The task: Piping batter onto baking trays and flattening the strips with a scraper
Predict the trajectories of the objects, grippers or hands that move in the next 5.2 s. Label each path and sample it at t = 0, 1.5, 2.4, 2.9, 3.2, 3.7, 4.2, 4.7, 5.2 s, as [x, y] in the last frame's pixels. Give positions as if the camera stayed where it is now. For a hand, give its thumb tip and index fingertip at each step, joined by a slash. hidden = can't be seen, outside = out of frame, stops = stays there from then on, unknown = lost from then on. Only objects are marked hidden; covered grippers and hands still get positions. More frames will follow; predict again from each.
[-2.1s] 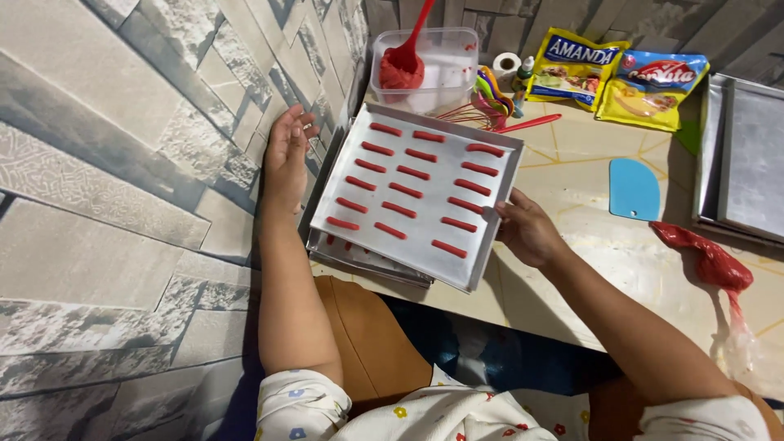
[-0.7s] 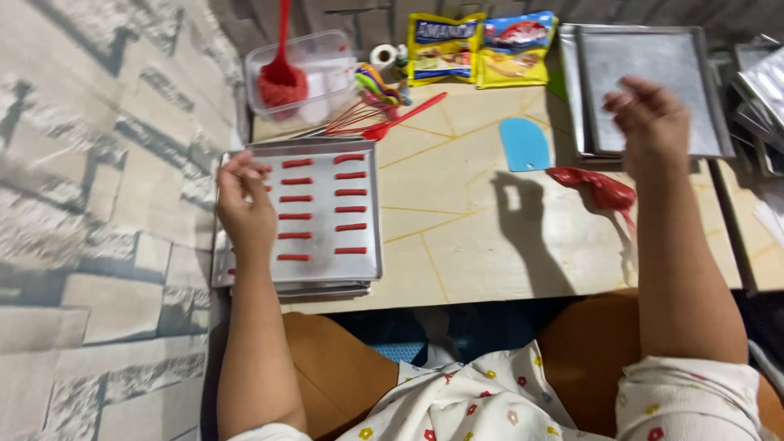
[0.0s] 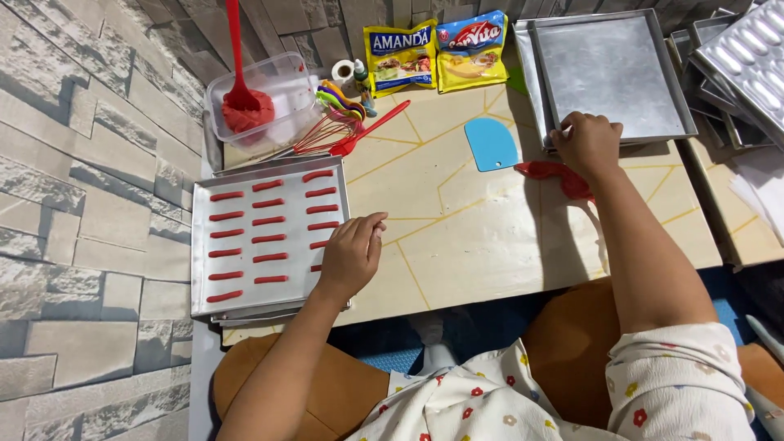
shallow shiny metal baking tray: [610, 78] [436, 207] [437, 215] [446, 217] [457, 210] stops
plastic piping bag of red batter: [572, 183] [572, 183] [559, 188] [553, 149] [452, 194] [435, 211] [443, 210] [411, 225] [386, 214]
left hand: [378, 232]/[386, 217] [357, 224]/[365, 209] [411, 276]/[409, 251] [422, 268]/[422, 246] [427, 242]/[440, 245] [438, 244]/[430, 254] [428, 258]/[429, 264] [414, 233]/[397, 206] [392, 206]/[369, 201]
right hand: [557, 134]/[566, 129] [410, 283]/[406, 270] [546, 215]/[557, 174] [534, 149]/[542, 143] [431, 213]/[439, 182] [416, 225]/[411, 198] [409, 230]/[424, 209] [414, 263]/[408, 207] [424, 219]/[427, 219]

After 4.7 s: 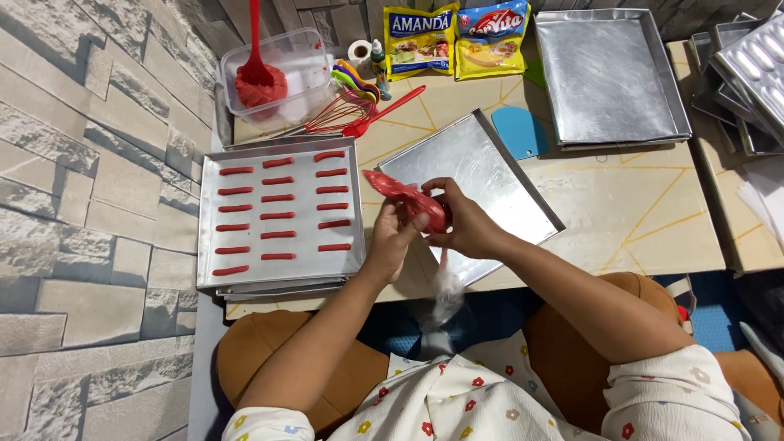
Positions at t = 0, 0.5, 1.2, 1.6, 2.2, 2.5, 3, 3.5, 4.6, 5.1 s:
plastic piping bag of red batter: [423, 208] [398, 196] [393, 206] stops
left hand: [427, 215]/[410, 188] [406, 187]/[382, 181] [430, 213]/[397, 190] [403, 183]/[383, 183] [415, 197]/[386, 190] [427, 210]/[397, 189] [400, 187]/[384, 188] [412, 194]/[379, 190] [401, 188]/[380, 191] [416, 201]/[388, 190]
right hand: [424, 246]/[422, 190] [437, 202]/[440, 203] [411, 224]/[422, 246] [421, 216]/[423, 214] [413, 228]/[417, 235] [416, 230]/[423, 243] [430, 220]/[422, 209] [410, 223]/[419, 235] [426, 229]/[415, 216] [411, 227]/[418, 244]

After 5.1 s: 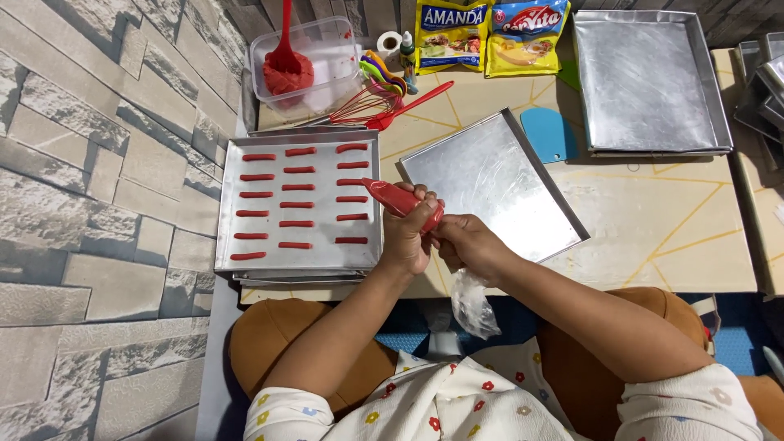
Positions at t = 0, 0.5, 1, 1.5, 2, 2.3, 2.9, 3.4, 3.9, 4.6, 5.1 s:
plastic piping bag of red batter: [413, 206] [418, 202] [413, 209] [414, 211] [415, 199] [413, 199] [425, 191] [445, 201] [475, 195] [454, 208] [443, 205]
left hand: [439, 200]/[410, 187] [393, 176]/[402, 180] [413, 183]/[400, 189] [423, 191]/[402, 191] [383, 174]/[395, 175] [422, 185]/[400, 182] [437, 191]/[427, 180] [464, 223]/[444, 195] [466, 230]/[472, 241] [461, 227]/[474, 235] [451, 213]/[460, 220]
right hand: [431, 227]/[437, 244] [444, 216]/[448, 215] [428, 231]/[433, 228] [428, 226]/[431, 240] [442, 214]/[448, 215] [440, 221]/[436, 208] [436, 207]/[439, 225] [470, 183]/[464, 176] [460, 186]/[465, 179] [433, 175]/[441, 191] [418, 175]/[432, 183]

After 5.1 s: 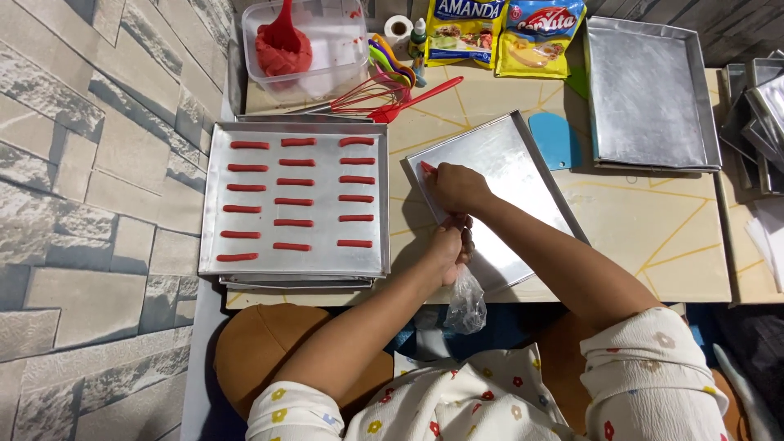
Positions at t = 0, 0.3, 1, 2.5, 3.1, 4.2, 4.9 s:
plastic piping bag of red batter: [453, 207] [453, 208] [452, 212] [464, 235] [465, 240] [469, 206] [467, 206]
left hand: [460, 216]/[471, 224] [460, 214]/[469, 223] [462, 218]/[469, 230] [473, 243]/[481, 250] [476, 248]/[485, 253] [476, 230]/[484, 233] [468, 213]/[480, 220]
right hand: [429, 175]/[441, 183] [426, 174]/[439, 182] [427, 183]/[437, 188] [440, 203]/[446, 209] [443, 208]/[447, 216] [451, 173]/[459, 179] [445, 164]/[456, 172]

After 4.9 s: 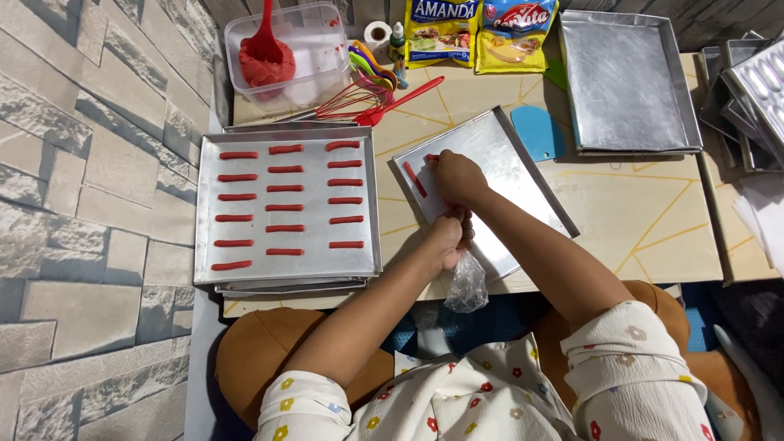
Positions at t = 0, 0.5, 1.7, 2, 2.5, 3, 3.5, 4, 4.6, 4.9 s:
plastic piping bag of red batter: [457, 202] [456, 201] [465, 215] [467, 220] [471, 227] [474, 230] [476, 232] [503, 211] [489, 208] [488, 209]
left hand: [458, 209]/[470, 215] [459, 214]/[466, 218] [468, 226]/[478, 231] [471, 231]/[481, 235] [474, 237]/[485, 242] [478, 241]/[486, 246] [483, 241]/[493, 247] [496, 235]/[501, 253] [484, 250]/[480, 271] [484, 254]/[481, 273]
right hand: [433, 163]/[444, 170] [436, 168]/[441, 170] [441, 177]/[448, 186] [443, 181]/[448, 189] [448, 187]/[452, 195] [452, 192]/[455, 201] [453, 195]/[456, 203] [486, 198]/[492, 182] [459, 232]/[469, 200] [458, 233]/[470, 213]

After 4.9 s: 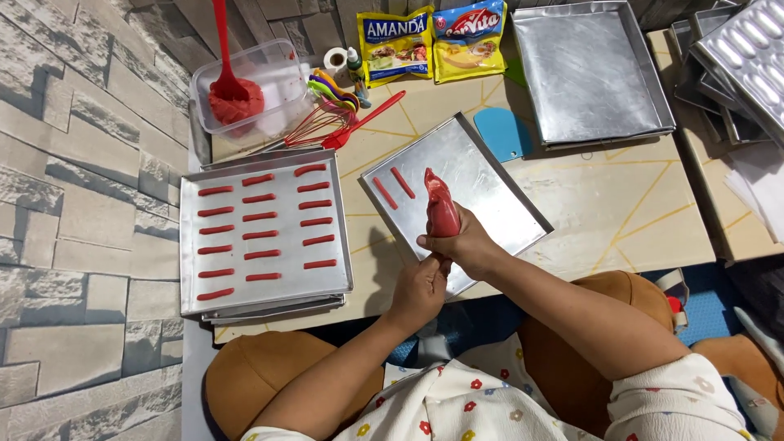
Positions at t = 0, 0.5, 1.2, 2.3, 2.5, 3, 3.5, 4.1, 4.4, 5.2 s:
left hand: [441, 262]/[441, 281] [441, 263]/[446, 276] [443, 260]/[452, 261] [441, 260]/[444, 269] [443, 261]/[439, 268] [443, 255]/[453, 258] [465, 247]/[474, 253] [450, 221]/[460, 223] [451, 219]/[457, 223] [456, 226]/[454, 229]
right hand: [416, 244]/[427, 222] [414, 241]/[427, 224] [419, 226]/[424, 217] [428, 201]/[422, 209] [430, 207]/[419, 200] [425, 210]/[431, 199] [436, 209]/[446, 196] [413, 172]/[429, 181] [412, 173]/[429, 182] [416, 180]/[429, 185]

